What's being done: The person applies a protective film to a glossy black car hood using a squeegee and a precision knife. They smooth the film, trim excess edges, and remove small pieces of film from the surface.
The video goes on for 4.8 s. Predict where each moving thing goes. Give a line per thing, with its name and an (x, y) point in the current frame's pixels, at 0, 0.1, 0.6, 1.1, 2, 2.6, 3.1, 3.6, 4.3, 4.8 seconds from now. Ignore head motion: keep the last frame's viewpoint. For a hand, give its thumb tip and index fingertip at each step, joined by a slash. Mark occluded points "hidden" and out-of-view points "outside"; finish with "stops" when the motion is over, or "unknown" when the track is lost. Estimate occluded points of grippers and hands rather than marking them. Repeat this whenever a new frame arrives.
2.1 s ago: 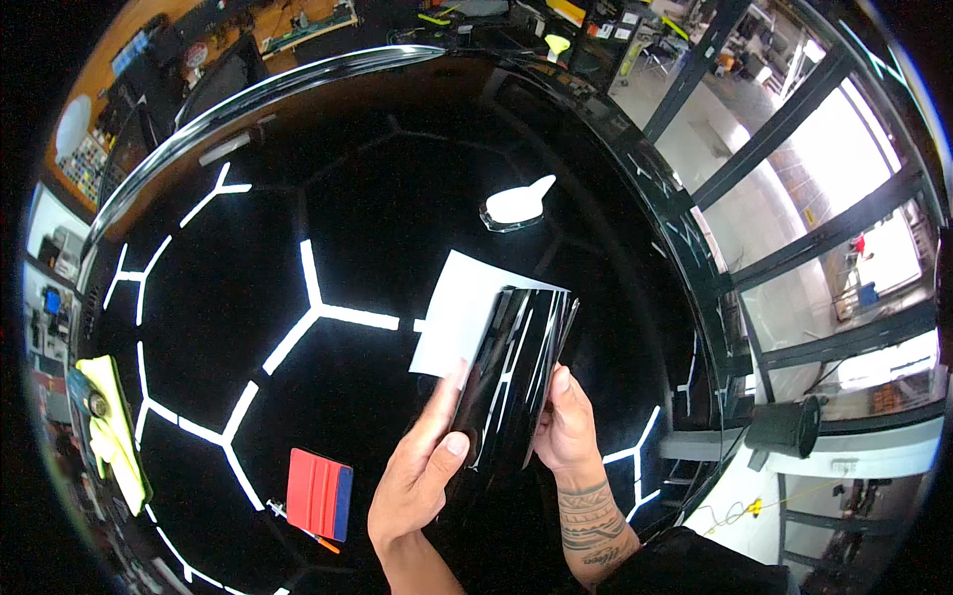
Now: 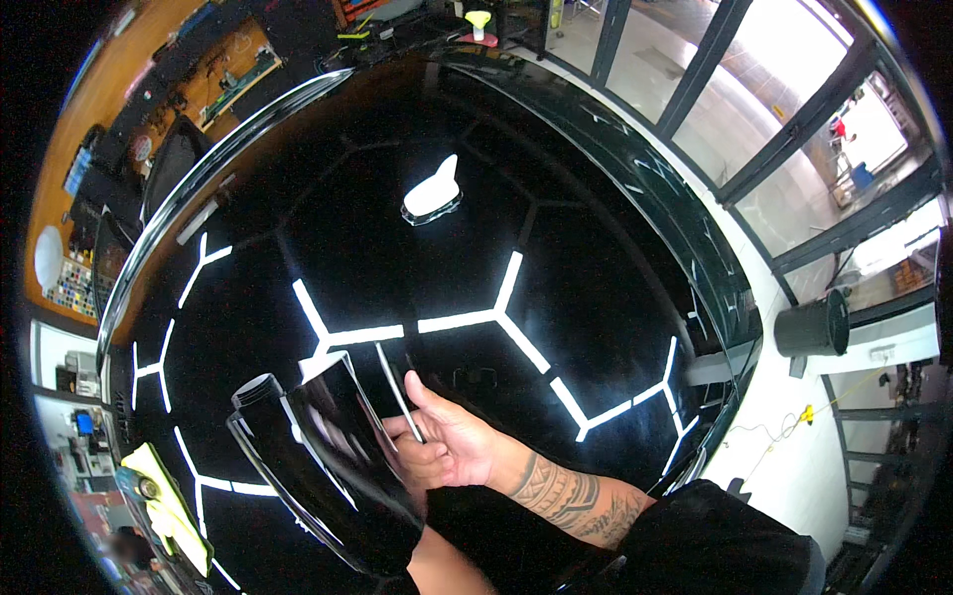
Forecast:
large glossy black film sheet: (331, 454) (325, 456) (306, 475) (293, 438) (296, 426) (338, 418) (360, 381) stops
slim metal precision knife: (399, 393) (411, 382) (379, 392) (355, 461) (408, 427) (443, 405) (462, 351) (413, 382) stops
left hand: (308, 462)/(324, 414) (306, 464)/(318, 415) (290, 496)/(281, 446) (256, 476)/(256, 445) (270, 474)/(274, 420) (303, 433)/(315, 391) (334, 405)/(343, 380) (319, 413)/(339, 385) stops
right hand: (417, 368)/(374, 431) (422, 361)/(365, 416) (368, 434)/(356, 428) (365, 511)/(365, 495) (392, 451)/(400, 452) (432, 458)/(466, 442) (426, 394)/(442, 418) (399, 408)/(406, 422) (400, 406)/(415, 429) (398, 406)/(416, 428)

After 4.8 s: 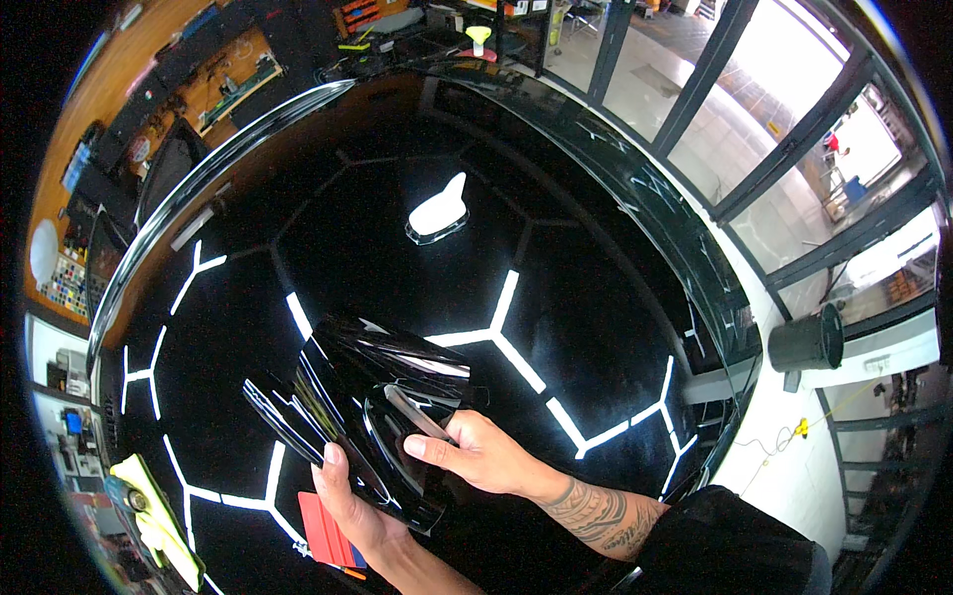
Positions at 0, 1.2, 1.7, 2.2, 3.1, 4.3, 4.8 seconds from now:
large glossy black film sheet: (363, 416) (363, 425) (364, 417) (362, 415) (361, 414) (326, 402) (462, 280)
slim metal precision knife: (418, 415) (415, 425) (413, 415) (410, 414) (407, 414) (353, 433) (446, 418)
left hand: (329, 444)/(338, 418) (330, 453)/(340, 428) (323, 448)/(345, 420) (328, 445)/(341, 421) (320, 447)/(346, 418) (237, 423)/(249, 385) (413, 189)/(403, 188)
right hand: (405, 441)/(421, 462) (405, 457)/(407, 464) (404, 448)/(399, 445) (401, 443)/(409, 460) (401, 441)/(409, 452) (382, 481)/(387, 464) (457, 436)/(464, 408)

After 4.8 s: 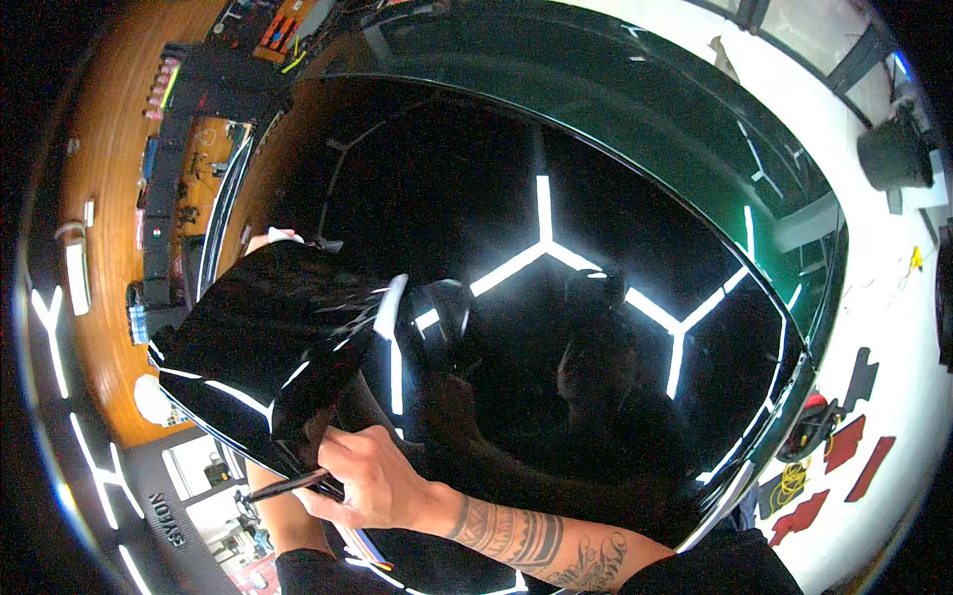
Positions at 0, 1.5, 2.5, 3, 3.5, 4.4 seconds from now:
large glossy black film sheet: (276, 350) (270, 412) (278, 412) (272, 421) (275, 413) (284, 414)
slim metal precision knife: (289, 483) (312, 506) (331, 499) (327, 507) (328, 502) (335, 493)
left hand: (267, 245)/(272, 241) (299, 303)/(298, 285) (321, 259)/(321, 221) (287, 270)/(280, 250) (290, 263)/(289, 257) (279, 289)/(278, 267)
right hand: (305, 495)/(318, 464) (307, 516)/(322, 498) (316, 514)/(344, 497) (309, 519)/(329, 503) (315, 513)/(326, 495) (320, 505)/(329, 487)

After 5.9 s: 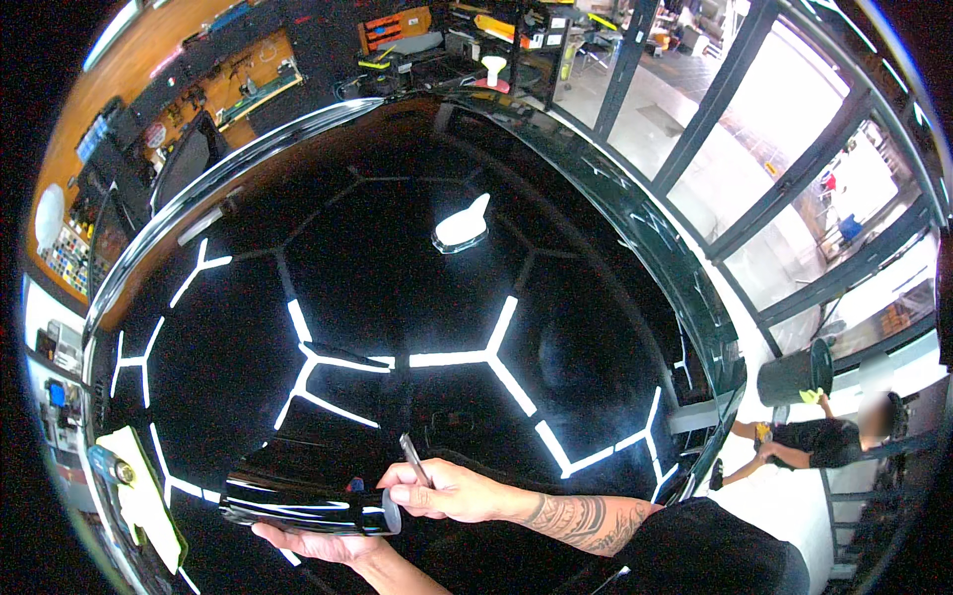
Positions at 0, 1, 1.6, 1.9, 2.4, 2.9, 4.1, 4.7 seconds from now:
large glossy black film sheet: (313, 454) (364, 430) (389, 442) (360, 432) (341, 429) (376, 431) (411, 451) (432, 442)
slim metal precision knife: (415, 463) (397, 514) (515, 415) (427, 461) (438, 482) (519, 369) (525, 355) (461, 346)
left hand: (259, 533)/(251, 479) (268, 462)/(288, 428) (287, 486)/(251, 453) (299, 479)/(233, 459) (263, 492)/(264, 456) (277, 473)/(291, 438) (352, 468)/(317, 448) (408, 415)/(386, 362)
right hand: (390, 497)/(379, 503) (390, 520)/(409, 514) (477, 434)/(437, 439) (384, 477)/(416, 491) (396, 480)/(407, 480) (455, 384)/(435, 384) (462, 374)/(467, 379) (449, 357)/(456, 357)

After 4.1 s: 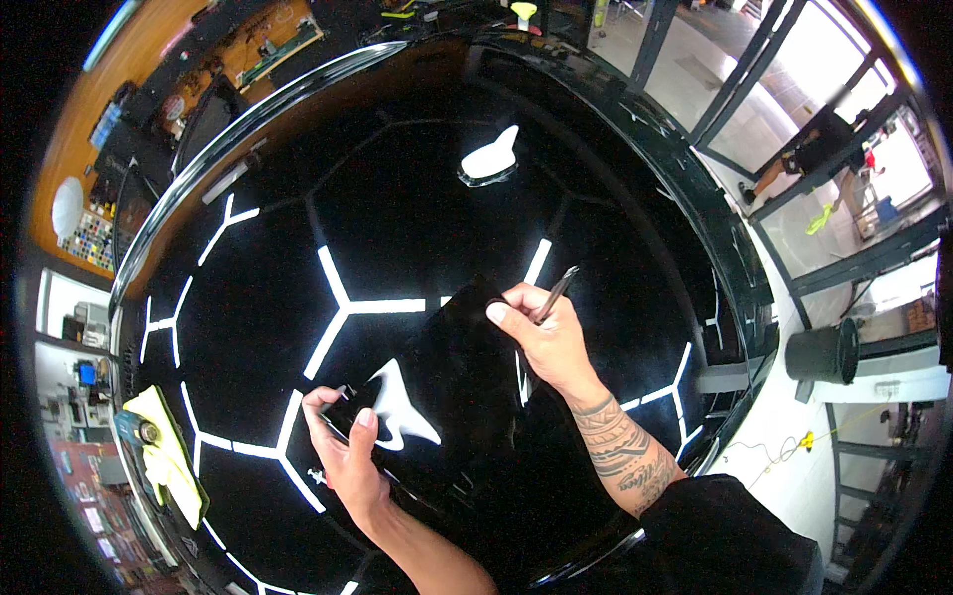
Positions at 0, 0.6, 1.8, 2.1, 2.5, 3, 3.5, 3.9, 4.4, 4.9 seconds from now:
large glossy black film sheet: (432, 394) (449, 377) (450, 372) (442, 367) (445, 368) (452, 379) (446, 376) (444, 362) (326, 307) (386, 406)
slim metal precision knife: (555, 295) (489, 284) (484, 352) (466, 355) (478, 336) (485, 346) (474, 348) (469, 363) (473, 365) (489, 336)
left hand: (370, 412)/(336, 392) (432, 357)/(410, 301) (416, 354)/(455, 321) (413, 342)/(458, 304) (434, 334)/(484, 301) (450, 347)/(512, 310) (426, 338)/(503, 291) (381, 348)/(471, 285) (243, 375)/(245, 265) (398, 429)/(360, 385)
right hand: (489, 313)/(494, 319) (475, 295)/(483, 295) (510, 383)/(513, 372) (497, 384)/(499, 371) (507, 378)/(506, 353) (504, 384)/(507, 353) (501, 391)/(503, 362) (495, 403)/(498, 370) (504, 401)/(503, 374) (504, 386)/(493, 374)

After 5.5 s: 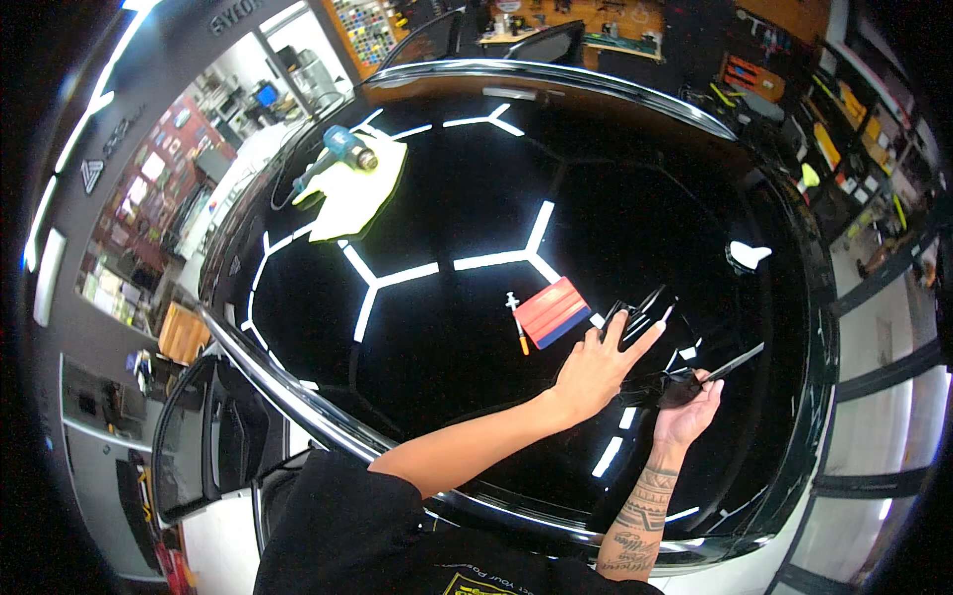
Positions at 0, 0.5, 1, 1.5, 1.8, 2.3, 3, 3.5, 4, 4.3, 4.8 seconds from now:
large glossy black film sheet: (640, 335) (605, 317) (608, 361) (574, 411) (539, 444) (395, 359) (297, 347) (297, 347) hidden hidden hidden
small glossy black film piece: (677, 364) (677, 364) (677, 364) (677, 364) (677, 364) (677, 364) (677, 364) (677, 364) (721, 319) (726, 322) (682, 336)
slim metal precision knife: (733, 363) (724, 390) (690, 348) (722, 368) (568, 337) (637, 269) (686, 356) (598, 299) (761, 330) (758, 334) hidden
left hand: (609, 375)/(654, 319) (539, 324)/(548, 253) (558, 399)/(566, 310) (473, 372)/(505, 361) (538, 436)/(549, 402) (389, 367)/(368, 344) (204, 336)/(217, 348) (486, 296)/(482, 286) (673, 325)/(668, 295) (674, 323)/(679, 302) (657, 310)/(659, 292)
right hand: (722, 382)/(701, 376) (734, 391)/(690, 408) (656, 347)/(665, 364) (674, 359)/(681, 384) (552, 349)/(568, 350) (612, 293)/(598, 305) (690, 375)/(692, 360) (614, 320)/(613, 306) (746, 347)/(753, 340) (744, 351)/(751, 341) (650, 336)/(646, 327)

